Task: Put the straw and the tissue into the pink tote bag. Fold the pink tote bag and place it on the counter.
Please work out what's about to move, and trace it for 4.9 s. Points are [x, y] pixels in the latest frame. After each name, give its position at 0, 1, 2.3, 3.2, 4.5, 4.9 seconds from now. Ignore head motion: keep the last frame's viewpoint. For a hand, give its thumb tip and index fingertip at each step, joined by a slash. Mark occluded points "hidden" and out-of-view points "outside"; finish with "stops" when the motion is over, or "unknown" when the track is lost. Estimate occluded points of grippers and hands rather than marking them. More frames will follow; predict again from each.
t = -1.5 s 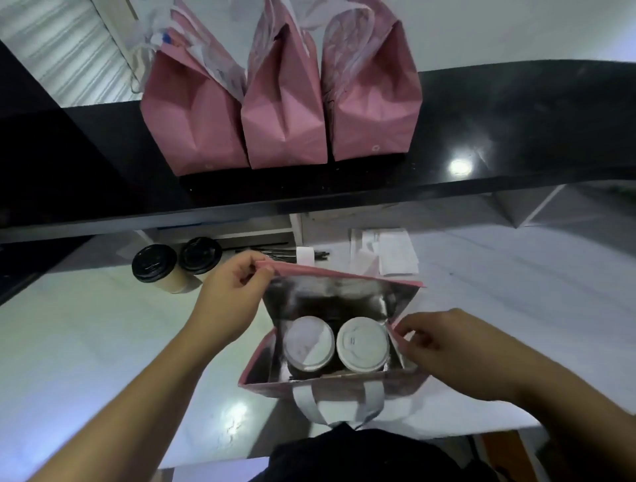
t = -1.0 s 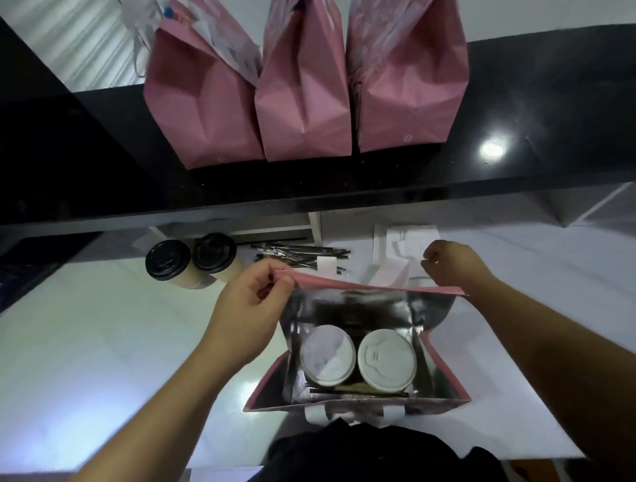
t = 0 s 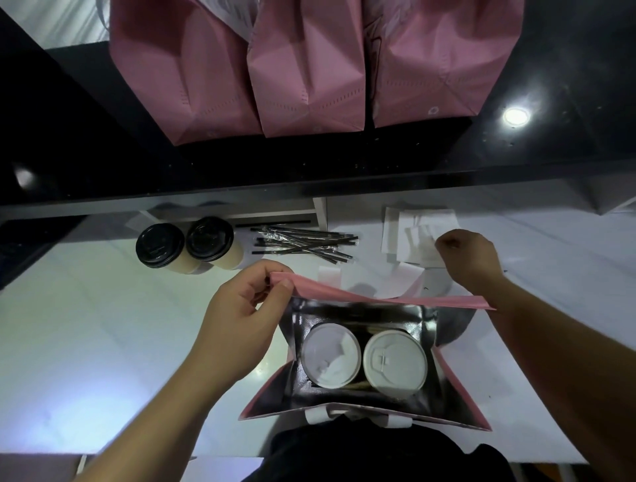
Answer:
pink tote bag with white handles: [366, 360] [365, 359] [363, 357] [358, 379] [367, 395] [369, 386]
white tissue: [425, 244] [418, 246] [457, 233] [349, 372] [374, 366] hidden
left hand: [285, 278]/[297, 281] [282, 279]/[294, 281] [283, 277]/[296, 281] [280, 274]/[294, 285] [281, 404]/[303, 355] [292, 368]/[278, 302]
right hand: [445, 241]/[441, 255] [428, 251]/[429, 255] [469, 226]/[465, 232] [375, 349]/[354, 348] [448, 409]/[432, 366] [448, 369]/[473, 310]

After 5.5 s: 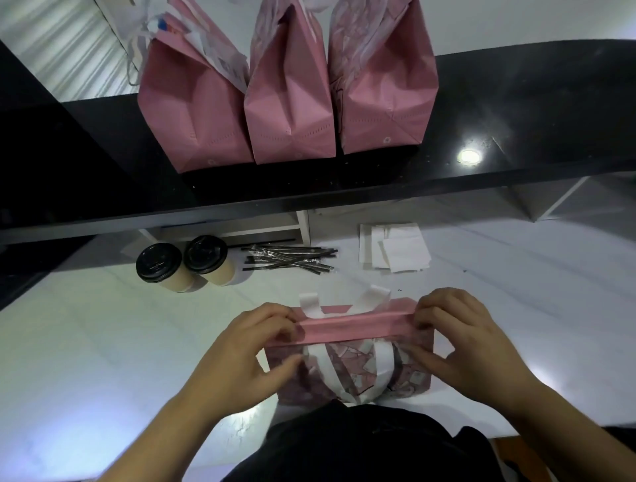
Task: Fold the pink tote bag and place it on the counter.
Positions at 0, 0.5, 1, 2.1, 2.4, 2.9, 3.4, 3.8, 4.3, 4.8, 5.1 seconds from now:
pink tote bag with white handles: [351, 353] [351, 358] [360, 355] [350, 353] [349, 354] [410, 316] [567, 146] [550, 60] [470, 70] [491, 47] [488, 71]
left hand: [295, 349]/[298, 338] [339, 334]/[349, 325] [332, 336]/[334, 329] [280, 321]/[296, 314] [283, 315]/[298, 311] [348, 257]/[345, 229] [515, 142]/[512, 89] [546, 59]/[541, 30] [511, 63]/[486, 41] [534, 93]/[505, 49] [583, 213]/[577, 167]
right hand: [410, 336]/[419, 327] [367, 338]/[373, 334] [416, 340]/[419, 339] [385, 352]/[371, 324] [395, 360]/[377, 318] [475, 269]/[461, 277] outside outside outside [578, 30]/[597, 11] [609, 230]/[631, 208]

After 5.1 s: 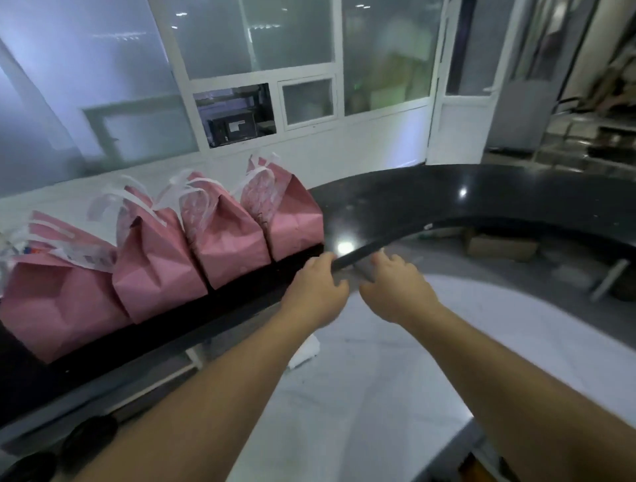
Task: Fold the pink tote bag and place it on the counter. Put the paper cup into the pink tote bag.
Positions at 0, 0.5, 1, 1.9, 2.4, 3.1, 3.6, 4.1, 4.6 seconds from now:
left hand: [345, 279]/[336, 255] [556, 433]/[539, 377] outside unknown
right hand: [363, 282]/[371, 266] [619, 473]/outside unknown

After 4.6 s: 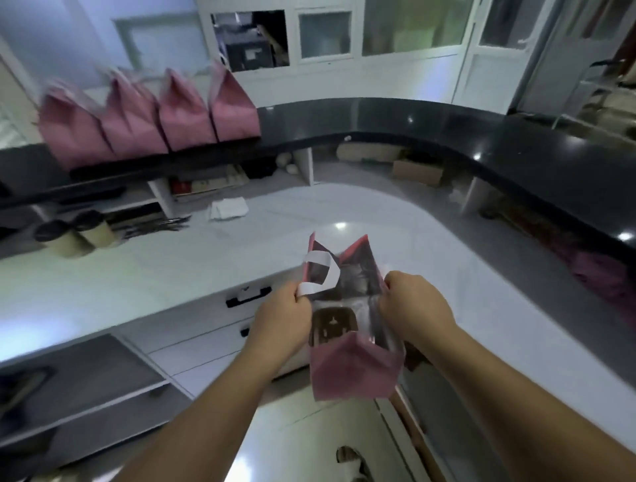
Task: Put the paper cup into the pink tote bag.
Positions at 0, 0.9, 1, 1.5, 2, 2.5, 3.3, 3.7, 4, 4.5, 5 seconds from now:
pink tote bag with foil lining: [351, 326] [206, 247] [193, 243] [172, 236] [178, 243] [188, 243] [185, 250] [184, 242] [177, 242] [175, 242] [184, 238]
paper cup with black lid: [95, 229] [95, 229] [95, 229] [95, 229] [95, 229] [96, 222] [118, 147] [171, 211] [173, 223] [175, 231] [155, 210]
left hand: [304, 285]/[313, 302] [144, 213]/[158, 220] [130, 205]/[144, 211] [114, 202]/[125, 199] [107, 208]/[109, 199] [98, 220]/[86, 208] [112, 153]/[108, 124] [161, 216]/[167, 196] [160, 228]/[165, 210] [167, 237]/[171, 220] [94, 188]/[90, 181]
right hand: [390, 292]/[387, 298] [218, 204]/[221, 210] [206, 201]/[210, 208] [178, 196]/[183, 202] [176, 200]/[187, 209] [167, 194]/[180, 209] [170, 196]/[178, 205] [183, 198]/[189, 203] [185, 199]/[188, 205] [182, 201]/[186, 206] [169, 197]/[178, 205]

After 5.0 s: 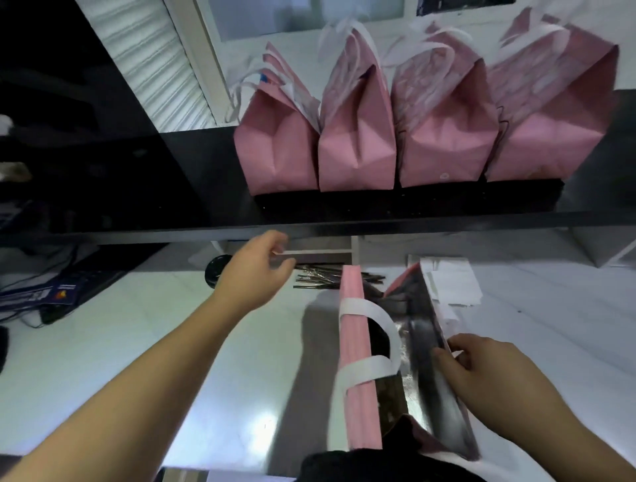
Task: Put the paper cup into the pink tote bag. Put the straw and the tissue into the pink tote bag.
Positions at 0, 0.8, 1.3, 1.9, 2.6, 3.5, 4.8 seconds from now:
pink tote bag with foil lining: [399, 363] [392, 365] [398, 366] [411, 368] [402, 360] [422, 354] [419, 353]
paper cup with black lid: [217, 271] [231, 276] [308, 248] [412, 389] [400, 414] [392, 359] [392, 359]
left hand: [292, 260]/[286, 241] [236, 290]/[221, 266] [306, 283]/[288, 221] [401, 403]/[413, 351] [383, 387]/[411, 370] [308, 270]/[312, 270] [329, 293]/[335, 291]
right hand: [432, 344]/[451, 374] [431, 347]/[435, 367] [433, 348]/[448, 376] [470, 356]/[487, 376] [467, 355]/[483, 376] [484, 334]/[485, 357] [464, 339]/[468, 359]

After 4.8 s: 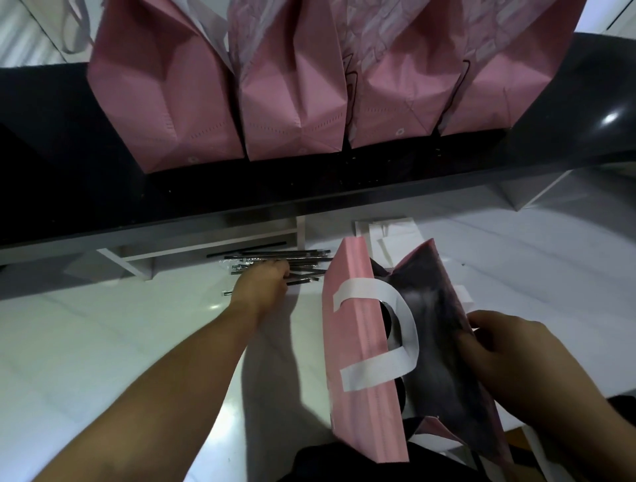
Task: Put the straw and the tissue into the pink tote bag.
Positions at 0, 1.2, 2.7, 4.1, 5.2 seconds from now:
pink tote bag with foil lining: [407, 353] [427, 371] [399, 367] [394, 330] [394, 332]
wrapped black straw: [296, 281] [408, 273] hidden [380, 367] [380, 367]
white tissue: [402, 244] [402, 244] [402, 244] [417, 236] [421, 230]
left hand: [276, 283]/[283, 279] [457, 338]/[461, 318] [290, 302]/[308, 304] [307, 281]/[326, 280] [311, 281]/[332, 278]
right hand: [454, 330]/[463, 352] [467, 337]/[454, 330] [471, 320]/[479, 342] [433, 214]/[430, 231] [439, 218]/[435, 230]

